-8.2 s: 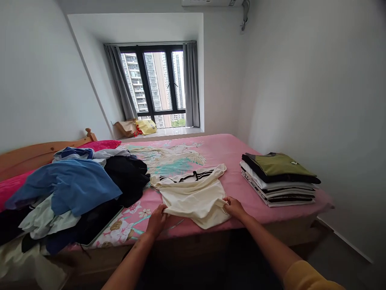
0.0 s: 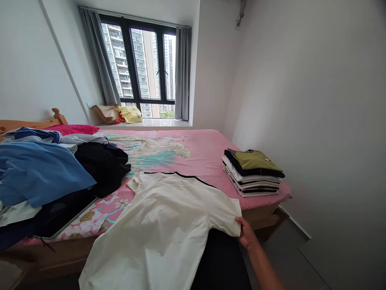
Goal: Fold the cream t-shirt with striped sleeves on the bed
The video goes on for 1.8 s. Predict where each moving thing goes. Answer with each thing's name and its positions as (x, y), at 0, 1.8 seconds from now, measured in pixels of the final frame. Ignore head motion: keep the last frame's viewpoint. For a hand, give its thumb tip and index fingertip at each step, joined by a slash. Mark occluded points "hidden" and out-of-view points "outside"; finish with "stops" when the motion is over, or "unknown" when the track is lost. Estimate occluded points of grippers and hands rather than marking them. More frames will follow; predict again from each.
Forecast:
cream t-shirt with black stripes: (162, 230) (200, 124)
right hand: (235, 216)/(231, 213) (250, 133)/(249, 130)

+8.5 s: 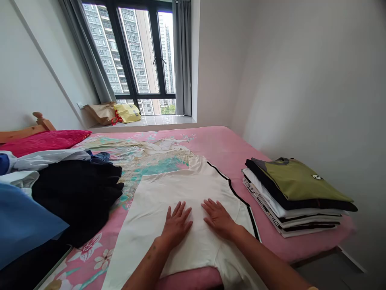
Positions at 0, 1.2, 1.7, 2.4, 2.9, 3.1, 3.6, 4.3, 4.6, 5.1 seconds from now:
left hand: (185, 220)/(186, 208) (157, 180)/(156, 175) (172, 180)/(171, 175) (157, 191)/(155, 188) (162, 209)/(158, 196) (163, 221)/(159, 208) (139, 237)/(136, 222) (116, 276)/(115, 255) outside/(115, 288) outside
right hand: (209, 214)/(206, 202) (205, 173)/(208, 168) (187, 178)/(187, 172) (205, 184)/(208, 177) (221, 195)/(225, 186) (211, 213)/(214, 200) (218, 218)/(222, 205) (253, 240)/(258, 224) (264, 275)/(269, 264) outside/(265, 285)

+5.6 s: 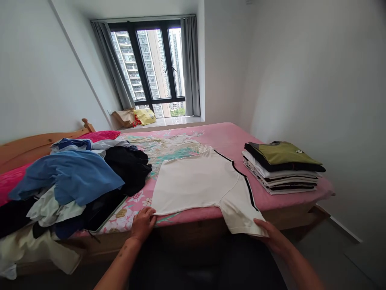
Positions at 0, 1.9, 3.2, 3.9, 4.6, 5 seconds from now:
left hand: (154, 216)/(156, 212) (158, 192)/(155, 194) (155, 200)/(152, 204) (170, 204)/(166, 194) (212, 176)/(208, 174) (206, 171)/(206, 172)
right hand: (253, 219)/(249, 219) (250, 167)/(251, 172) (253, 190)/(254, 192) (235, 196)/(239, 186) (229, 180)/(225, 178) (227, 183)/(225, 176)

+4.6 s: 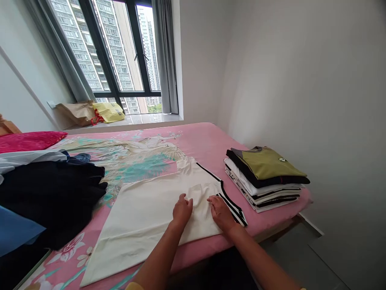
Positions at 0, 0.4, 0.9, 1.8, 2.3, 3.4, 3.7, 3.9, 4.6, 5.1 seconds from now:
left hand: (191, 200)/(186, 195) (183, 193)/(183, 193) (195, 208)/(195, 198) (193, 213)/(189, 199) (110, 256)/(108, 241) unknown
right hand: (213, 205)/(207, 201) (210, 207)/(207, 196) (207, 193)/(208, 184) (204, 196)/(207, 186) (226, 219)/(227, 207) (239, 218)/(242, 219) (233, 218)/(236, 220) (233, 218)/(237, 221) (236, 224)/(239, 227) (221, 211)/(216, 209)

